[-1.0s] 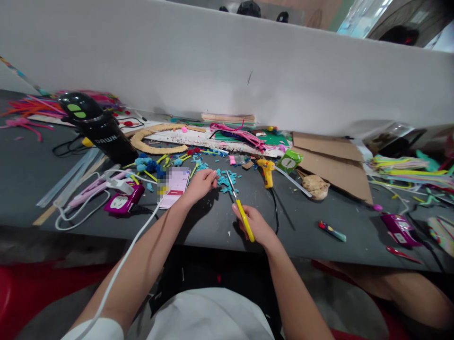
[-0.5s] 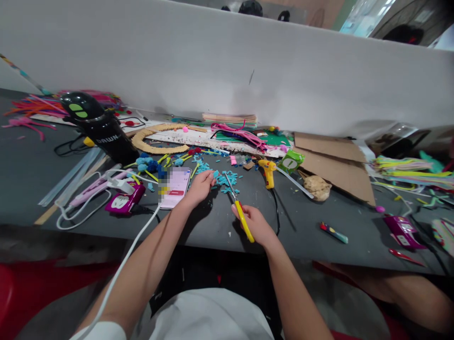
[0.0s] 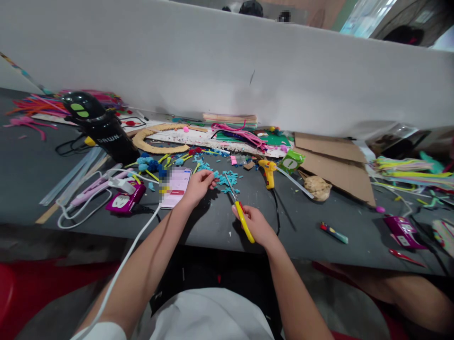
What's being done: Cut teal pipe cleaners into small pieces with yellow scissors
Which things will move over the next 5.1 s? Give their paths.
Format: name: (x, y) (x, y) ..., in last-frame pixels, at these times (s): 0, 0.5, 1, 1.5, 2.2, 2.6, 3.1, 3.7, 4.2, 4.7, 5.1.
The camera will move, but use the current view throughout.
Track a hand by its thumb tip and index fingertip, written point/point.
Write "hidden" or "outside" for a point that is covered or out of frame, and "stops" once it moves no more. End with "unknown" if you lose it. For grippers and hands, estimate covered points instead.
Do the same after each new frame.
left hand: (218, 173)/(215, 178) (217, 174)/(214, 174) (218, 172)/(215, 171) (222, 175)/(219, 174) (224, 178)/(221, 177) (222, 178)/(219, 178) (224, 179)/(221, 178) (224, 181)/(221, 178) stops

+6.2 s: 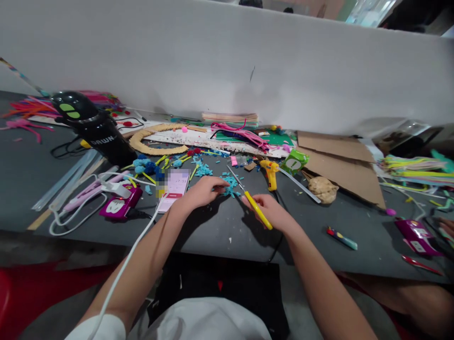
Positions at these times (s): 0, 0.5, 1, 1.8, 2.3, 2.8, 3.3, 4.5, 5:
yellow and red scissors: (248, 195) (252, 184) (253, 182) (249, 189) (245, 191) (244, 190) (240, 190) (246, 184) (244, 189)
left hand: (224, 192)/(231, 188) (210, 170)/(212, 169) (213, 190)/(211, 190) (216, 171)/(216, 169) (217, 172)/(217, 173) (215, 174)/(216, 176) (213, 174)/(213, 178) (210, 176)/(211, 178) (218, 170)/(216, 170)
right hand: (242, 203)/(254, 211) (248, 193)/(259, 195) (250, 190)/(260, 191) (243, 198)/(256, 197) (239, 199)/(252, 200) (240, 197)/(251, 199) (237, 194)/(250, 202) (241, 191)/(255, 198) (239, 195)/(251, 200)

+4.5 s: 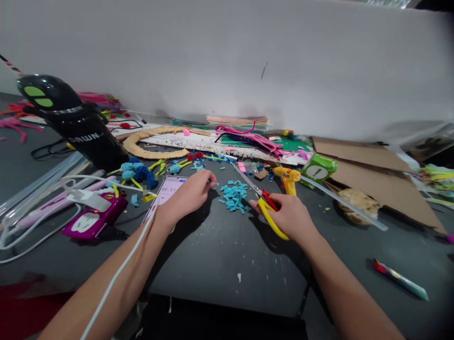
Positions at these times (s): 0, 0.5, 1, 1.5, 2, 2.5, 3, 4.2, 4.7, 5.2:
left hand: (213, 184)/(215, 187) (224, 177)/(221, 176) (223, 177)/(222, 180) (223, 178)/(222, 181) (224, 182)/(222, 185) (221, 187)/(224, 187) (222, 180)/(222, 182) (233, 175)/(228, 179) (232, 176)/(228, 182) (210, 188)/(218, 185)
right hand: (254, 205)/(272, 214) (251, 211)/(267, 218) (250, 211)/(264, 218) (248, 210)/(263, 218) (252, 207)/(265, 218) (254, 201)/(271, 214) (258, 201)/(275, 214) (251, 210)/(267, 218) (250, 209)/(266, 220) (257, 204)/(275, 215)

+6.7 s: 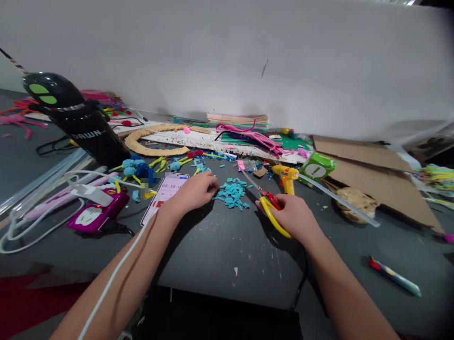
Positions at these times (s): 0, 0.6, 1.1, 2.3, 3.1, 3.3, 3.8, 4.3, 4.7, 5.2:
yellow and red scissors: (262, 194) (261, 195) (268, 198) (277, 233) stops
red-tipped teal lighter: (394, 277) (394, 277) (394, 277) (394, 277) (394, 277) (394, 277) (394, 277) (373, 264) (264, 181) (266, 190)
teal pipe cleaner piece: hidden hidden hidden hidden (245, 186) (244, 187) (232, 172) hidden hidden hidden
left hand: (217, 190)/(219, 192) (211, 186)/(213, 189) (215, 181)/(219, 181) (225, 173)/(225, 173) (247, 185)/(242, 191) (245, 183)/(238, 191) (235, 171)/(227, 184) (214, 177)/(206, 189) (238, 157)/(229, 172) (243, 170)/(235, 186)
right hand: (260, 203)/(279, 214) (259, 205)/(278, 216) (265, 204)/(282, 214) (254, 186)/(252, 185) (247, 191)/(248, 189) (245, 194)/(250, 187) (274, 241)/(282, 228) (364, 266)/(360, 262) (250, 183)/(250, 193) (244, 183)/(243, 183)

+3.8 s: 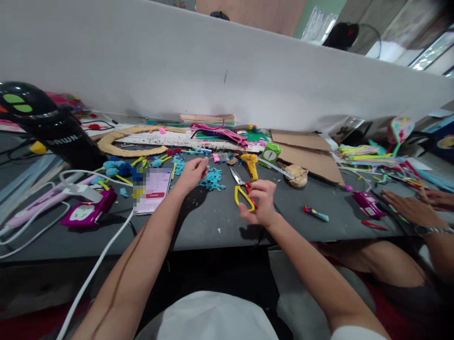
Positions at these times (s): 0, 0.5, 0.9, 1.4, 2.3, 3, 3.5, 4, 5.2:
red-tipped teal lighter: (316, 213) (302, 208) (231, 163) (233, 170) (228, 172) stops
teal pipe cleaner piece: (208, 161) hidden hidden hidden (211, 158) (220, 164) stops
left hand: (209, 160)/(205, 171) (194, 165)/(189, 176) (210, 148)/(206, 161) (216, 157)/(211, 171) (212, 155)/(209, 167) (218, 161)/(218, 172) (218, 161)/(217, 172) (217, 160)/(218, 171) (217, 160)/(216, 174)
right hand: (242, 204)/(247, 195) (296, 208)/(296, 209) (221, 165)/(222, 175) (218, 167)/(218, 169) (227, 162)/(225, 179) stops

